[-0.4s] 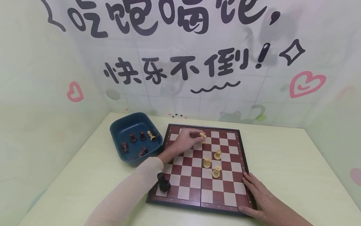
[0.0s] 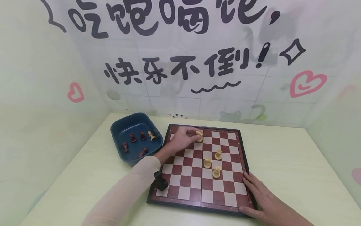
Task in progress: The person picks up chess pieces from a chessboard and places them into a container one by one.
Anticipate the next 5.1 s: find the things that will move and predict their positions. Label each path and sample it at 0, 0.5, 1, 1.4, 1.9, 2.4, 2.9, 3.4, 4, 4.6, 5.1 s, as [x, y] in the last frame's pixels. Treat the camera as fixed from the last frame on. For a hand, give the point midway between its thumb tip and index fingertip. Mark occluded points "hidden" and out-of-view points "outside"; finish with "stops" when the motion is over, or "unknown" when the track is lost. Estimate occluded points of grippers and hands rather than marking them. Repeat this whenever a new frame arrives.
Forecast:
cream chess knight: [200, 136] [193, 133] [184, 131] [177, 131] [167, 128] [154, 127] [147, 126] [141, 144] stops
left hand: [196, 135] [189, 132] [181, 130] [174, 130] [165, 127] [152, 125] [144, 124] [143, 123] [152, 125] [159, 127] [166, 131]

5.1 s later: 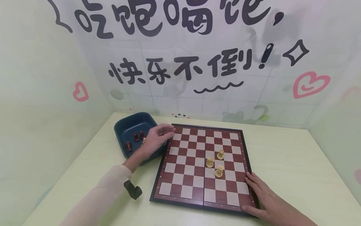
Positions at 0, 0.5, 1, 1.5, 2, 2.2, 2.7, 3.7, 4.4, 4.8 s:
cream chess knight: [210, 163] [210, 163] [210, 163] [210, 163] [210, 163] [210, 163] [210, 162] [209, 160] [203, 156] [198, 152]
left hand: [169, 131] [179, 135] [186, 140] [191, 144] [199, 149] [202, 152] [207, 161] [206, 158] [200, 154] [195, 150]

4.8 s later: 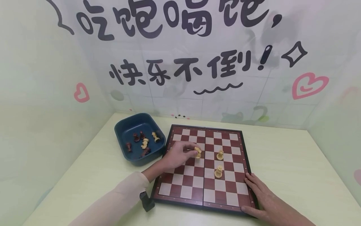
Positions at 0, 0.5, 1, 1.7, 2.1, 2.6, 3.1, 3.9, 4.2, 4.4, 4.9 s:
cream chess knight: [198, 153] [191, 151] [183, 149] [176, 144] [170, 143] [164, 141] [157, 140] [145, 139] [156, 145] stops
left hand: [194, 151] [187, 150] [180, 146] [172, 142] [167, 140] [161, 139] [154, 138] [142, 136] [140, 133] stops

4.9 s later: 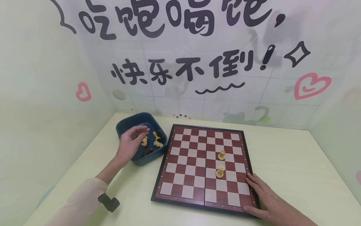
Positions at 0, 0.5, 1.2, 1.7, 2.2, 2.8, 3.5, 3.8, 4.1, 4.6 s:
left hand: [142, 130] [147, 131] [163, 134] [169, 137] [175, 138] [185, 141] [195, 143] [201, 146] [208, 152] [217, 161]

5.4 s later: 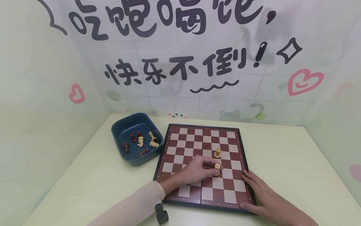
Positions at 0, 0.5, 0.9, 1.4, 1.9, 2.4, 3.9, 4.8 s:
cream chess rook: [217, 169] [216, 169] [216, 169] [214, 167] [210, 160] [200, 151] [159, 133] [142, 137]
left hand: [216, 169] [215, 167] [215, 167] [213, 166] [209, 157] [198, 149] [157, 131] [141, 135]

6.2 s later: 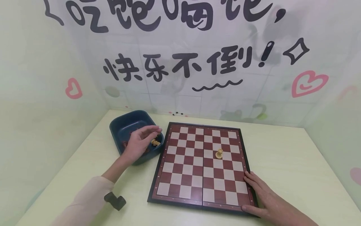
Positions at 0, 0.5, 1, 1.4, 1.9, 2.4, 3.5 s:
left hand: [154, 131] [164, 131] [172, 130] [176, 134] [185, 138] [190, 141] [201, 144]

